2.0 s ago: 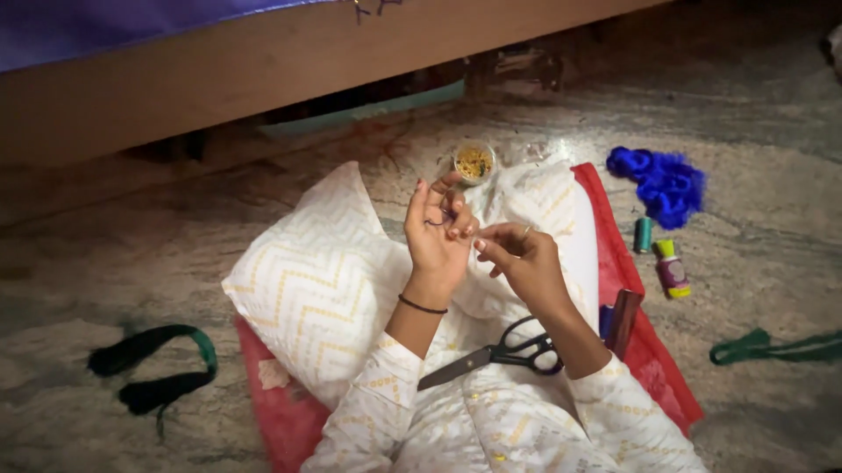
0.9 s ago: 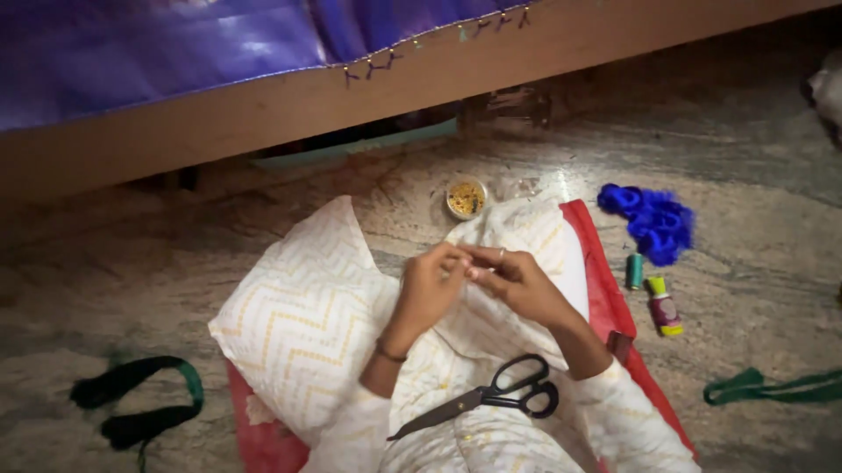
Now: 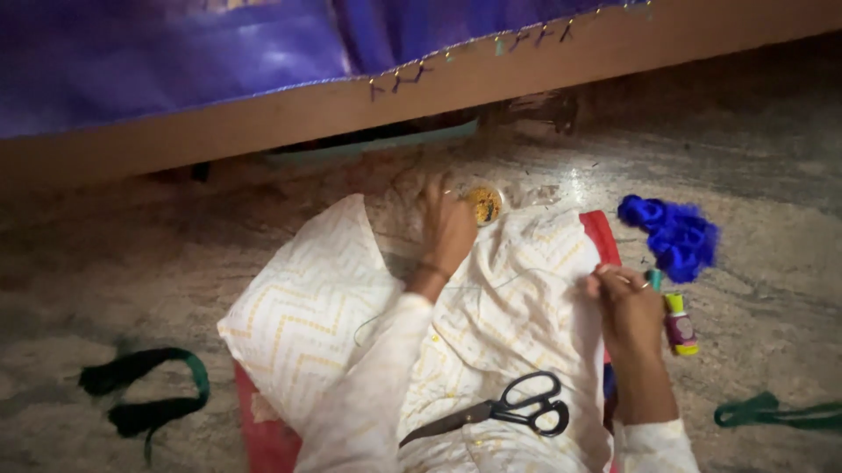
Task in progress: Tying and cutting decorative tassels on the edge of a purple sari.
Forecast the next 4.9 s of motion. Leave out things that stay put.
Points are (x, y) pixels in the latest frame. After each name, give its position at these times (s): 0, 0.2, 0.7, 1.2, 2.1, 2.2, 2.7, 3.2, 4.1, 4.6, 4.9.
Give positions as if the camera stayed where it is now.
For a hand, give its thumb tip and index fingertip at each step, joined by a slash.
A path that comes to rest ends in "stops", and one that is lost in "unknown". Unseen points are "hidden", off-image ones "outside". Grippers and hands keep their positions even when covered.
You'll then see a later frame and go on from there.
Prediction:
needle with green thread: (579, 276) (553, 275) (544, 262) (486, 212) (427, 228) (427, 227) (426, 227) (418, 213) (381, 115) (373, 113) (372, 106)
left hand: (471, 209)/(472, 209) (482, 192)/(481, 191) (475, 189)/(473, 189) (447, 201)/(463, 197) (405, 221)/(420, 216) (405, 222)/(421, 216) (404, 220)/(423, 216) (414, 218)/(416, 210) (356, 105)/(367, 106) (347, 103)/(362, 104) (350, 96)/(365, 104)
right hand: (606, 272)/(603, 269) (573, 279)/(571, 278) (562, 265)/(561, 265) (492, 223)/(495, 211) (440, 248)/(442, 238) (438, 248)/(440, 238) (438, 246)/(438, 236) (427, 221)/(430, 201) (390, 123)/(390, 112) (384, 122)/(383, 112) (381, 115)/(389, 103)

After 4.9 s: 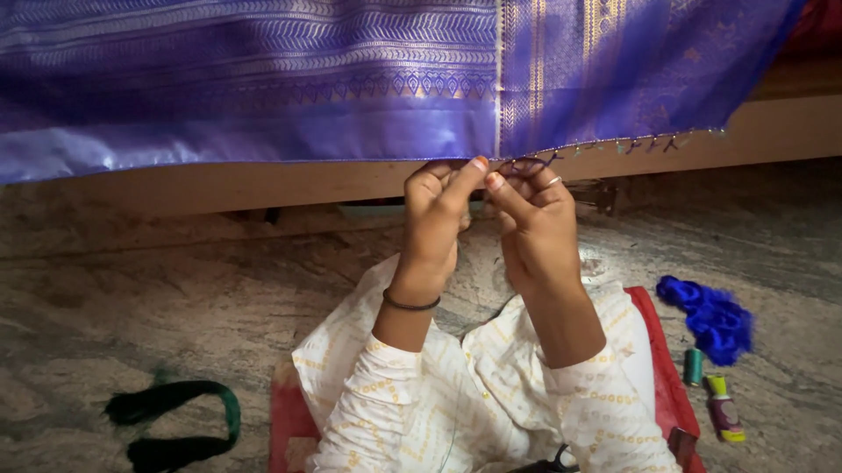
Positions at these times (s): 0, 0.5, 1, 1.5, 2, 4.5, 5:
needle with green thread: (489, 169) (498, 164) (498, 165) (497, 164) (487, 160) (562, 263) (530, 254)
left hand: (477, 159)/(488, 167) (481, 155)/(482, 176) (483, 156)/(481, 187) (483, 154)/(493, 176) (471, 156)/(456, 199) (491, 191)/(505, 183) (459, 191)/(468, 181)

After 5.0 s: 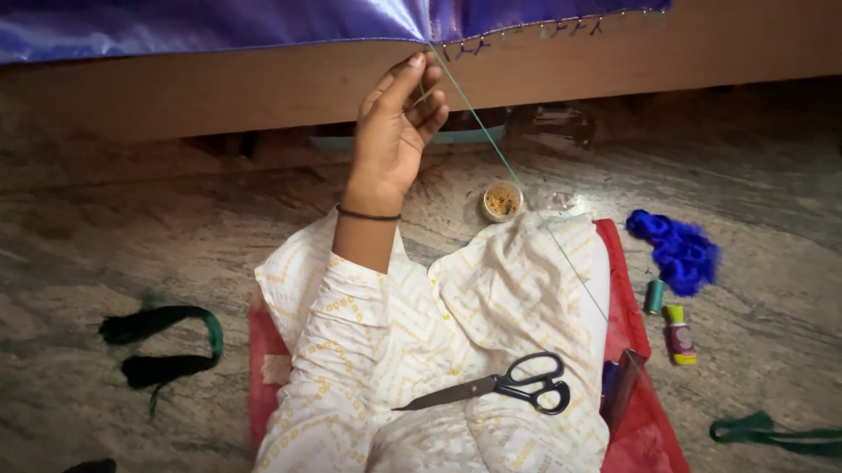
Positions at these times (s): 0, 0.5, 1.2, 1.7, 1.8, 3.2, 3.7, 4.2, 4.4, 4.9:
needle with green thread: (487, 134) (497, 132) (470, 187) (465, 188) (467, 187) (489, 177) (472, 159) (452, 97) (458, 97) (476, 79)
left hand: (415, 64)/(427, 60) (428, 104)/(431, 98) (454, 219)/(447, 215) (452, 221)/(442, 218) (453, 222)/(443, 217) (449, 185)/(450, 184) (445, 91)/(447, 90) (444, 107)/(451, 109) (445, 108)/(447, 114) (458, 67)/(459, 101)

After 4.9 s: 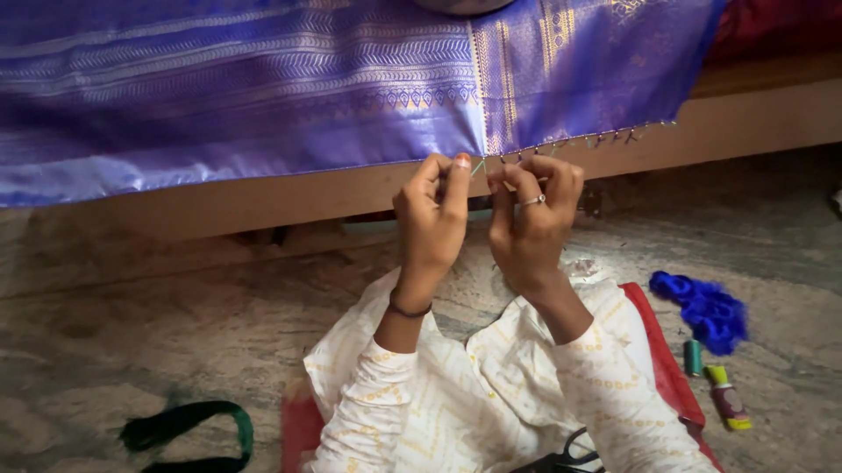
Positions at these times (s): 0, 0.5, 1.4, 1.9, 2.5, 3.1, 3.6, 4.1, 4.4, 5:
needle with green thread: (480, 166) (495, 157) (496, 160) (481, 179) (477, 181) (497, 171) (487, 178) (489, 174) (481, 189) (465, 191)
left hand: (464, 157)/(466, 184) (495, 136)/(489, 166) (482, 152)/(489, 155) (465, 190)/(463, 186) (461, 188)/(463, 202) (489, 161)/(490, 181) (493, 174)/(495, 167) (481, 171)/(486, 167) (451, 204)/(450, 200) (452, 202)/(453, 203)
right hand: (499, 179)/(500, 170) (500, 184)/(497, 176) (498, 156)/(497, 146) (494, 184)/(492, 182) (503, 182)/(499, 182) (500, 196)/(496, 185) (513, 162)/(512, 160) (500, 178)/(503, 172) (496, 194)/(499, 193) (481, 171)/(475, 175)

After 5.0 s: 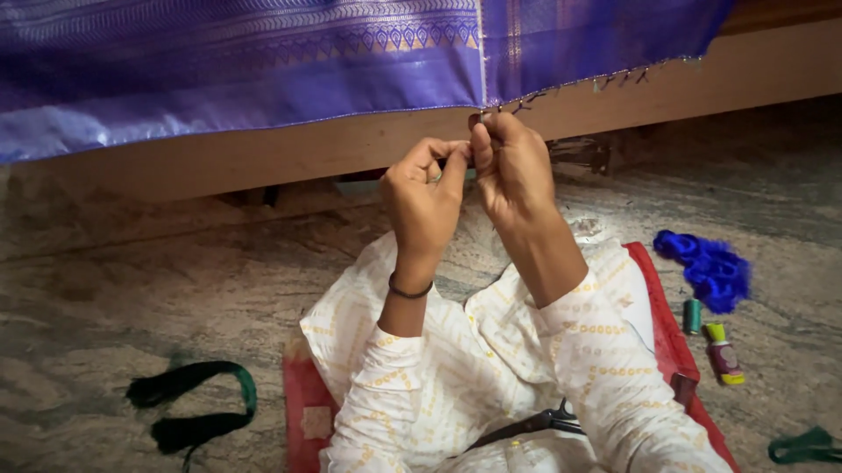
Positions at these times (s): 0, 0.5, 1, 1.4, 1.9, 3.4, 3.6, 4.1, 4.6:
black-handled scissors: (547, 420) (547, 420) (574, 438) (645, 305) (619, 201) (528, 424) (536, 417) stops
needle with green thread: (476, 134) (473, 182) (474, 185) (470, 199) (476, 198) (484, 196) (481, 188) (454, 317) (560, 284)
left hand: (463, 145)/(463, 146) (478, 112)/(471, 103) (477, 107)/(480, 105) (469, 118)/(473, 115) (464, 118)/(471, 117) (487, 110)/(483, 105) (473, 127)/(478, 118) (206, 242)/(208, 242) (566, 281)/(560, 268)
right hand: (492, 113)/(486, 119) (546, 381)/(543, 366) (592, 425)/(590, 413) (621, 322)/(634, 313) (606, 250)/(643, 230) (583, 453)/(568, 435) (567, 371)/(555, 338) (611, 334)/(599, 330) (565, 287)/(558, 290)

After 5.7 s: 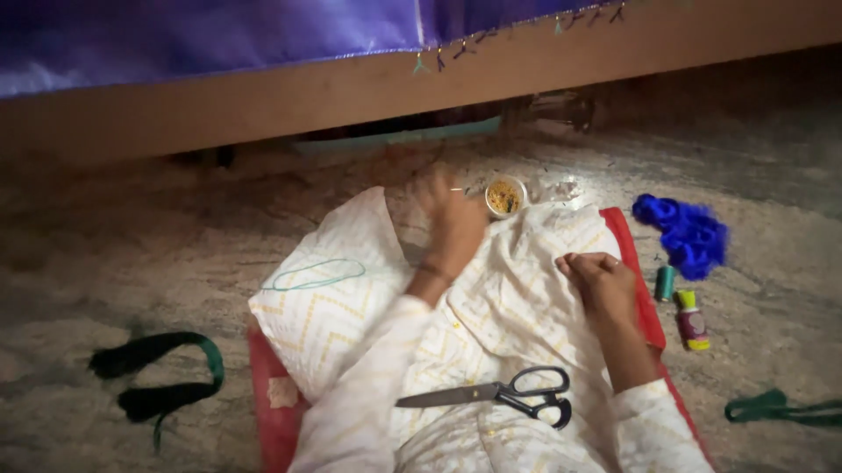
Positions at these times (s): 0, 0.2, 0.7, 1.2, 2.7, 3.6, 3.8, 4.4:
needle with green thread: (329, 273) (320, 276) (321, 269) (316, 267) (451, 192) (449, 191) (448, 187) (445, 150)
left hand: (475, 205)/(472, 199) (514, 194)/(507, 189) (496, 186)/(490, 184) (521, 178)/(523, 174) (431, 187)/(462, 184) (432, 187)/(456, 181) (434, 186)/(457, 181) (420, 165)/(419, 150)
right hand: (578, 258)/(579, 260) (577, 257)/(575, 257) (574, 249)/(574, 250) (561, 227)/(559, 219) (470, 212)/(468, 202) (463, 208)/(464, 199) (462, 204)/(460, 193) (474, 131)/(471, 122)

